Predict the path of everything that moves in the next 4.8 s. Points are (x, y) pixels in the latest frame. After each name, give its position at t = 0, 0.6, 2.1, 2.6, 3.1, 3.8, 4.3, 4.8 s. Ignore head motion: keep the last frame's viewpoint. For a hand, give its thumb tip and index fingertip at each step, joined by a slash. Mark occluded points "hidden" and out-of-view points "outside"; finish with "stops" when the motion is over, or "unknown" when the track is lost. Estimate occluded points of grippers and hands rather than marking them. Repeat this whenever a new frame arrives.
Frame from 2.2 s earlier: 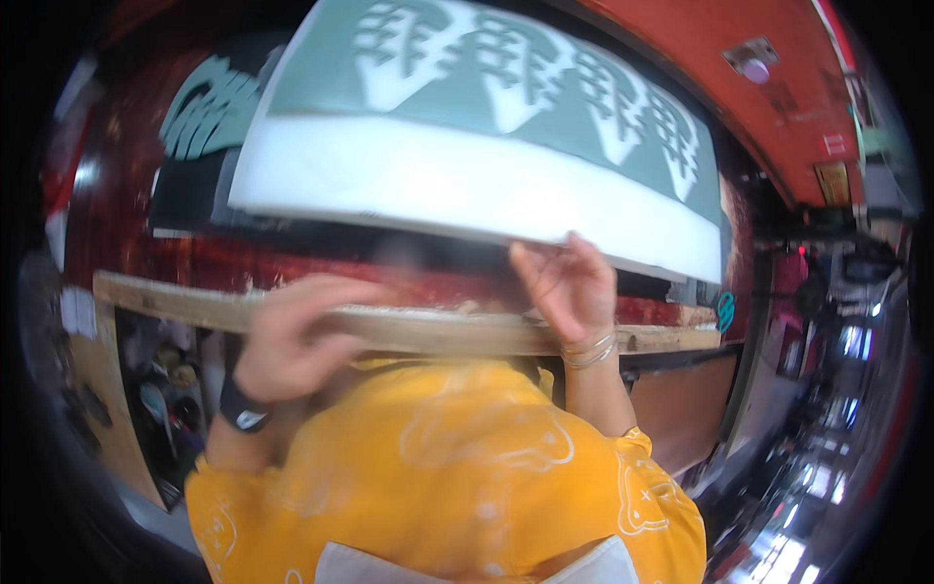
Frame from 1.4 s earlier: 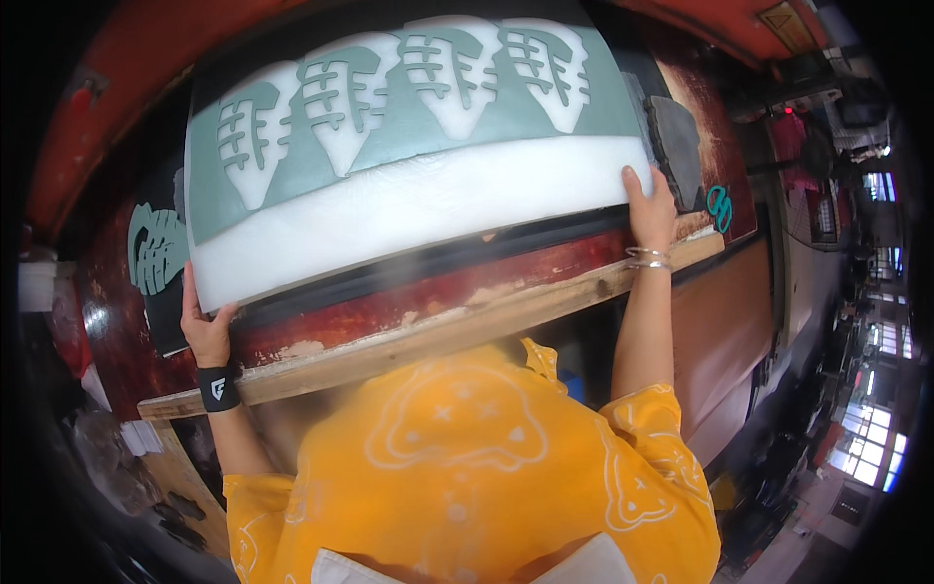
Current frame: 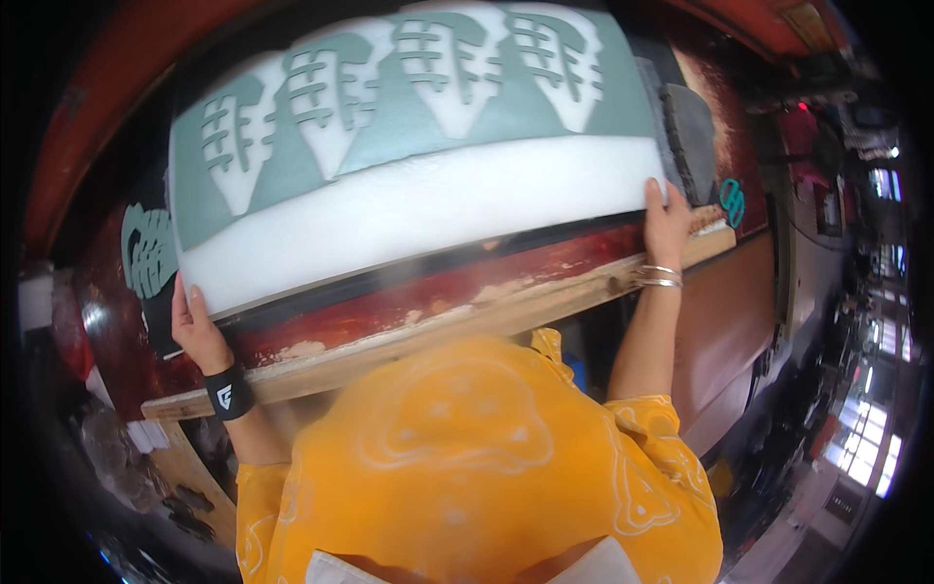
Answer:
green sheet with cut-outs: (387, 95) (395, 103) (391, 171) (428, 137) (346, 67) (322, 82) (381, 88) (381, 88)
left hand: (194, 287)/(185, 269) (187, 224)/(160, 205) (236, 320)/(213, 301) (392, 298)/(390, 285) (546, 196)/(522, 194) (523, 180)/(493, 191) (485, 191)/(475, 186) (189, 337)/(188, 337)
right hand: (649, 181)/(662, 179) (649, 118)/(664, 110) (683, 218)/(684, 212) (746, 177)/(750, 168) (826, 94)/(836, 89) (815, 71)/(827, 65) (755, 38)/(747, 10) (360, 64)/(327, 33)

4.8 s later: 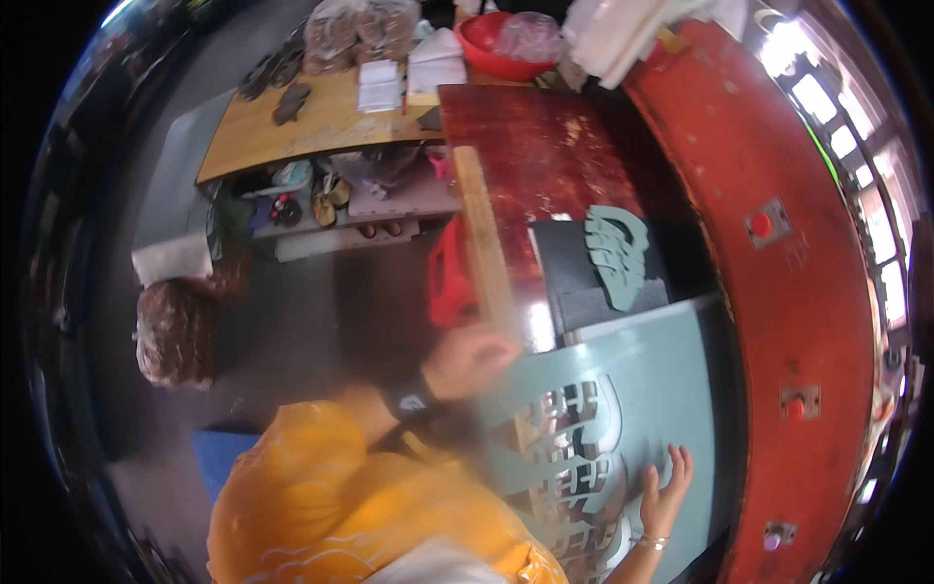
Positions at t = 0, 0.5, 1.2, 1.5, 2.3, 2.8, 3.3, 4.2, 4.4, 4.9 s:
left hand: (507, 355)/(506, 352) (346, 111)/(342, 113) (380, 115)/(382, 103) (386, 110)/(383, 93) (385, 114)/(395, 99) (388, 113)/(394, 100) (389, 115)/(395, 99) (381, 112)/(384, 105) (378, 70)/(381, 61) (596, 325)/(627, 309)
right hand: (650, 473)/(672, 449) (498, 210)/(507, 171) unknown

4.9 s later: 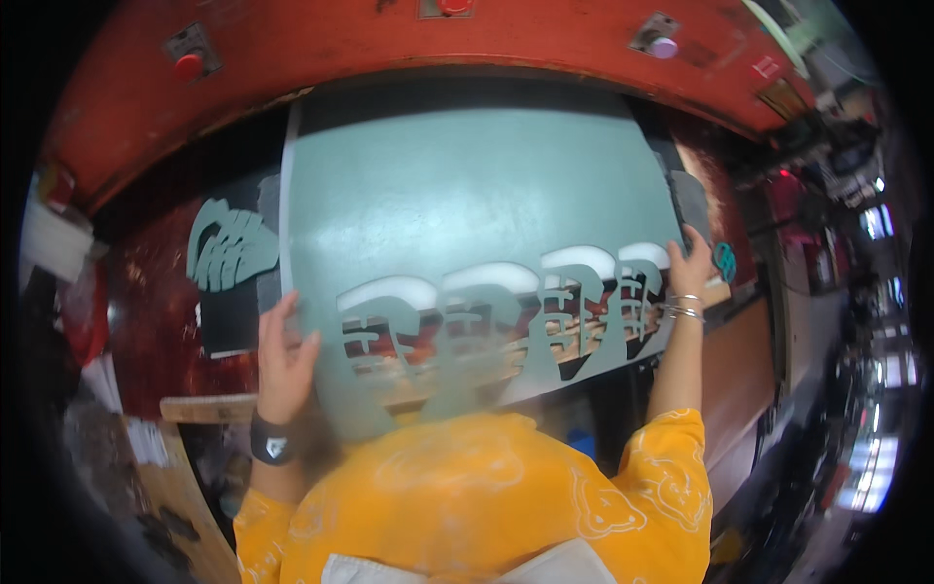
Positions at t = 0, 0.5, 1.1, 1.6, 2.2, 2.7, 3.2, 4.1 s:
green sheet with cut-outs: (474, 234) (507, 234) (497, 239) (455, 239) (448, 223) (501, 235) (496, 212) (504, 221)
grey metal cutting die: (690, 201) (690, 201) (686, 201) (534, 183) (357, 173) (371, 182) stops
teal-handled scissors: (724, 261) (724, 261) (724, 261) (724, 261) (724, 261) (724, 261) (730, 208) hidden
left hand: (312, 338)/(295, 294) (293, 275)/(282, 251) (276, 282)/(265, 262) (313, 288)/(298, 261) (334, 288)/(312, 254) (305, 297)/(296, 265) (288, 305)/(271, 283) (289, 270)/(261, 254)
right hand: (672, 241)/(689, 226) (668, 257)/(682, 245) (663, 221)/(679, 195) (539, 225)/(542, 169) (368, 219)/(373, 165) (689, 227)/(700, 220) (723, 211)/(728, 205) (652, 214)/(661, 206)

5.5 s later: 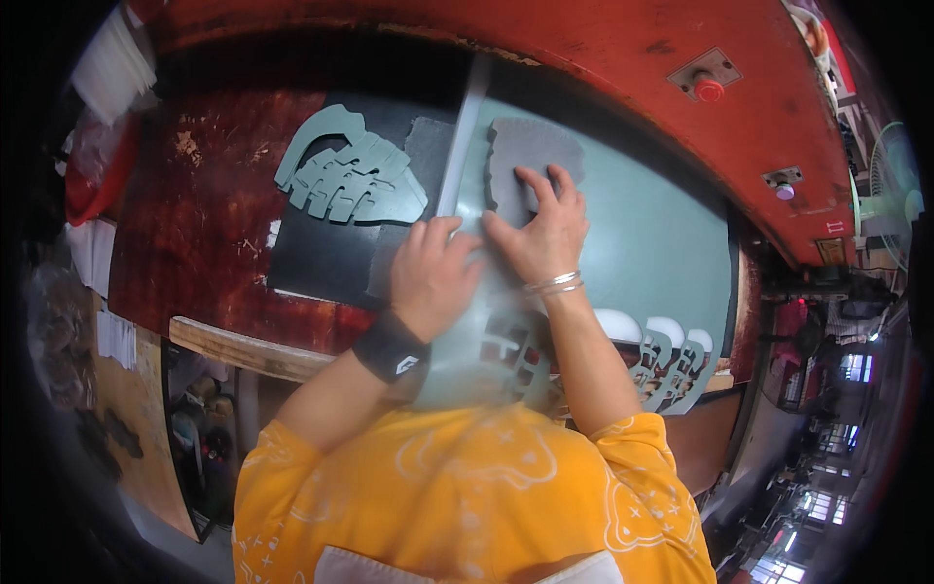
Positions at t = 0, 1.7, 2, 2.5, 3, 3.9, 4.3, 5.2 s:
green sheet with cut-outs: (606, 270) (599, 280) (599, 280) (597, 278) (601, 327) (590, 336) (558, 391) (544, 445)
grey metal cutting die: (533, 168) (496, 178) (490, 201) (490, 201) (490, 201) (490, 201) (490, 201) (580, 299)
stack of green cut pieces: (350, 172) (326, 164) (292, 277) stops
left hand: (476, 262)/(472, 240) (372, 218)/(403, 189) (391, 252)/(408, 192) (431, 362)/(433, 322) (440, 332)/(435, 305) (451, 330)/(439, 300) (436, 420)/(425, 371) (430, 487)/(418, 448)
right hand: (493, 220)/(523, 175) (523, 224)/(547, 192) (566, 273)/(589, 230) (608, 298)/(630, 273) (803, 279)/(813, 294) (606, 374)/(625, 356) (564, 352)/(592, 311) (547, 409)/(572, 375)

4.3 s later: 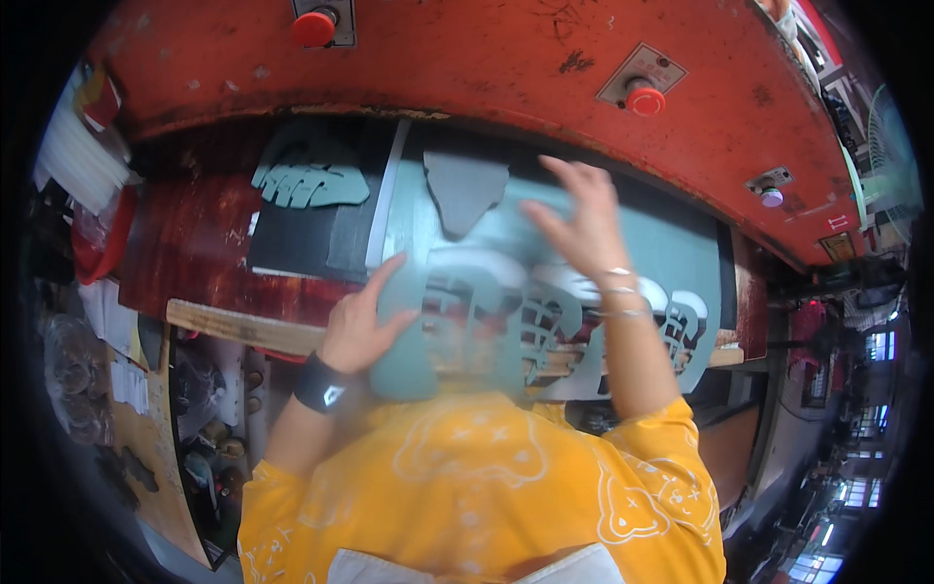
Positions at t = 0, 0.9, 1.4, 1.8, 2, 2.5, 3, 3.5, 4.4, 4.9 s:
green sheet with cut-outs: (533, 255) (528, 321) (520, 316) (546, 337) (546, 350) (548, 360) (542, 385) (530, 445) (542, 431) (542, 460)
grey metal cutting die: (466, 190) (567, 229) (540, 262) (540, 262) (540, 262) (540, 262) (540, 262) (541, 331) (598, 379) (598, 379)
left hand: (411, 315)/(397, 256) (409, 409)/(392, 348) (398, 401)/(386, 349) (394, 379)/(381, 337) (388, 373)/(375, 333) (384, 365)/(372, 326) (390, 409)/(377, 373) (390, 494)/(380, 468) (389, 491)/(380, 465) (384, 479)/(376, 460)
right hand: (531, 213)/(550, 171) (532, 296)/(550, 249) (578, 274)/(605, 236) (798, 238)/(813, 255) (753, 319)/(766, 312) (564, 403)/(580, 371) (598, 409)/(614, 363) (521, 430)/(550, 381) (645, 395)/(668, 367) (744, 417)/(775, 412)

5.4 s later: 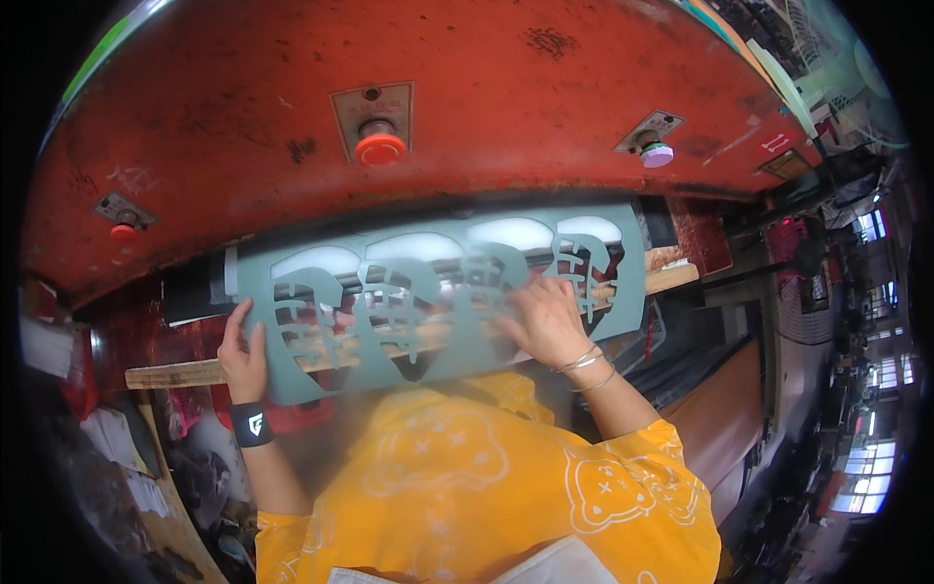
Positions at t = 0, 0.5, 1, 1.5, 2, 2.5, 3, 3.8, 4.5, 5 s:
green sheet with cut-outs: (438, 270) (451, 251) (429, 244) (437, 245) (432, 249) (433, 256) (472, 267) (455, 255) (434, 240) (445, 239)
grey metal cutting die: (476, 188) (476, 188) (467, 146) (555, 140) (546, 141) (564, 175) (564, 175) (564, 175) (604, 143) (641, 195)
left hand: (258, 326)/(247, 300) (257, 328)/(248, 302) (259, 348)/(249, 324) (259, 353)/(250, 329) (256, 355)/(245, 333) (247, 336)/(240, 319) (246, 325)/(236, 304) (249, 327)/(242, 303) (253, 353)/(243, 330) (230, 265)/(220, 241)
right hand: (503, 320)/(511, 298) (509, 307)/(526, 303) (447, 195)/(464, 147) (555, 169)/(562, 136) (540, 199)/(546, 162) (638, 93)/(687, 94) (566, 280)/(569, 271) (573, 291)/(578, 286) (611, 166)/(609, 155) (670, 201)/(671, 189)

